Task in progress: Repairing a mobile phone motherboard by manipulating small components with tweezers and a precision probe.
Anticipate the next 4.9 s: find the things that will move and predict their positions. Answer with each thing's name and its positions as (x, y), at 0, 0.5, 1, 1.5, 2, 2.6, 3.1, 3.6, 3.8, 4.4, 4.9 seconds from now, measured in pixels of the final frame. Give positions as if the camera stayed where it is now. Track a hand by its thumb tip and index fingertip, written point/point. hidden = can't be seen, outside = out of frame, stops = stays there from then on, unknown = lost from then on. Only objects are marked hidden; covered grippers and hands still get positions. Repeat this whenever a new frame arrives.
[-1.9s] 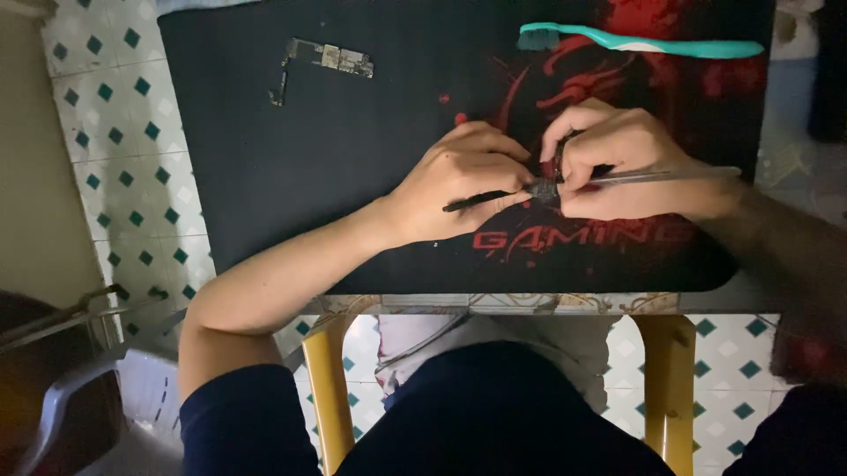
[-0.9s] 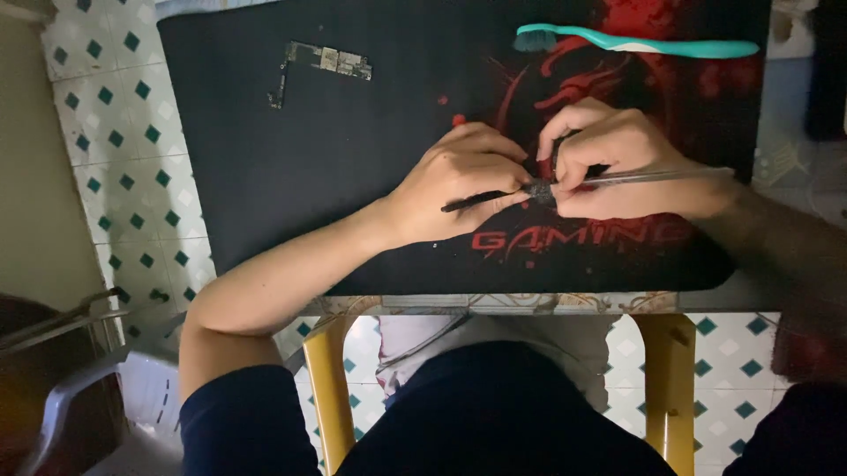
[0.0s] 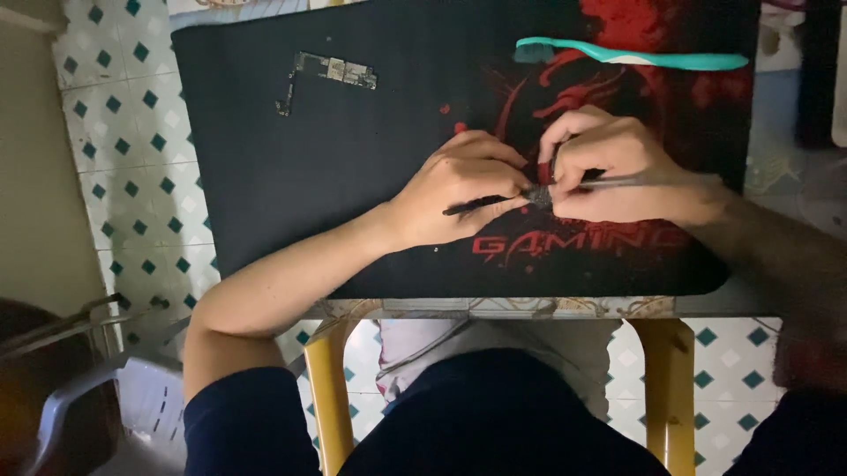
L-shaped phone motherboard: (533, 197) (534, 198) (515, 200) (515, 200) (503, 190) (529, 181) (526, 205) stops
black tweezers: (484, 201) (485, 202) (460, 183) (454, 183) (440, 150) (444, 148) (463, 161) (483, 189) (478, 193) (490, 186) (489, 187)
silver metal precision probe: (630, 181) (630, 184) (614, 161) (612, 159) (562, 174) (572, 167) (598, 152) (629, 169) (643, 164) (634, 168) (637, 171)
left hand: (526, 200)/(511, 208) (527, 201)/(511, 207) (512, 180)/(490, 182) (510, 178)/(476, 195) (473, 134)/(488, 149) (472, 133)/(492, 146) (502, 160)/(513, 142) (516, 186)/(528, 177) (513, 182)/(532, 180) (518, 183)/(531, 180) (515, 180)/(525, 184)
right hand: (552, 186)/(567, 198) (553, 185)/(568, 197) (549, 144)/(553, 131) (557, 130)/(595, 154) (528, 206)/(524, 174) (535, 182)/(533, 165) (553, 148)/(548, 139) (552, 150)/(566, 150) (559, 174)/(576, 168) (556, 170)/(573, 173) (563, 169)/(580, 172)

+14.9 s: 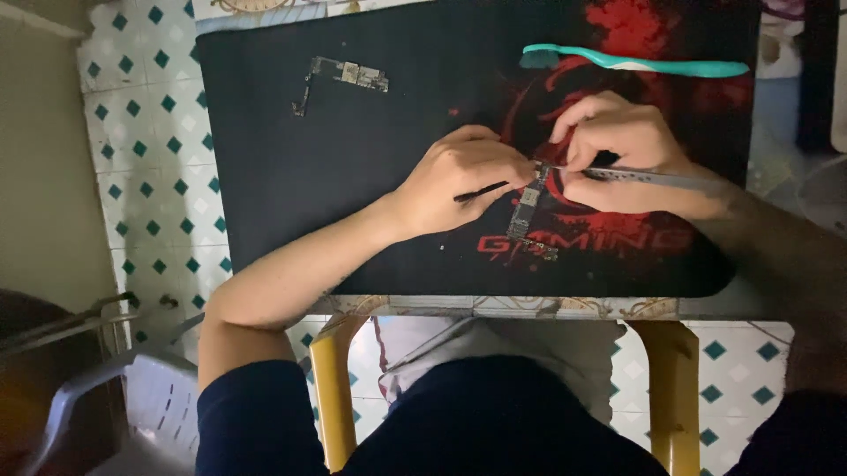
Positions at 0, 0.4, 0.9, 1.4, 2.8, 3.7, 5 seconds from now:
right hand: (569, 164)/(576, 176) (571, 162)/(580, 175) (567, 165)/(578, 178) (565, 166)/(577, 177) (571, 161)/(581, 177) (571, 165)/(578, 178) (562, 156)/(562, 163)

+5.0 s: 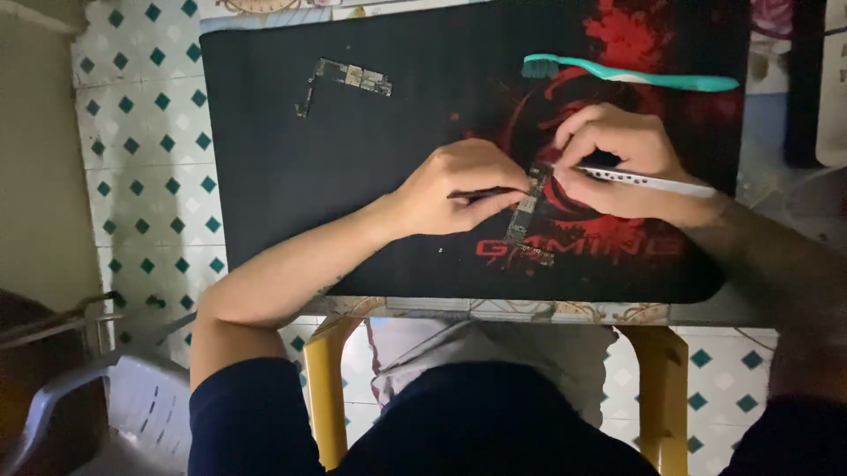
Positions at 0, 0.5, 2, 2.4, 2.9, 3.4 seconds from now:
L-shaped phone motherboard: (524, 212) (516, 201) (520, 193) (519, 193) (520, 194) (527, 193)
black tweezers: (487, 192) (471, 165) (479, 177) (478, 176) (478, 179) (483, 184)
silver metal precision probe: (630, 178) (595, 192) (609, 183) (617, 185) (607, 174) (612, 190)
left hand: (521, 192)/(538, 196) (512, 165)/(516, 157) (515, 172)/(529, 172) (516, 173)/(528, 172) (512, 173)/(526, 175) (516, 192)/(523, 185)
right hand: (562, 163)/(563, 170) (536, 191)/(544, 183) (547, 164)/(562, 165) (547, 166)/(572, 168) (553, 147)/(560, 149) (544, 193)/(562, 172)

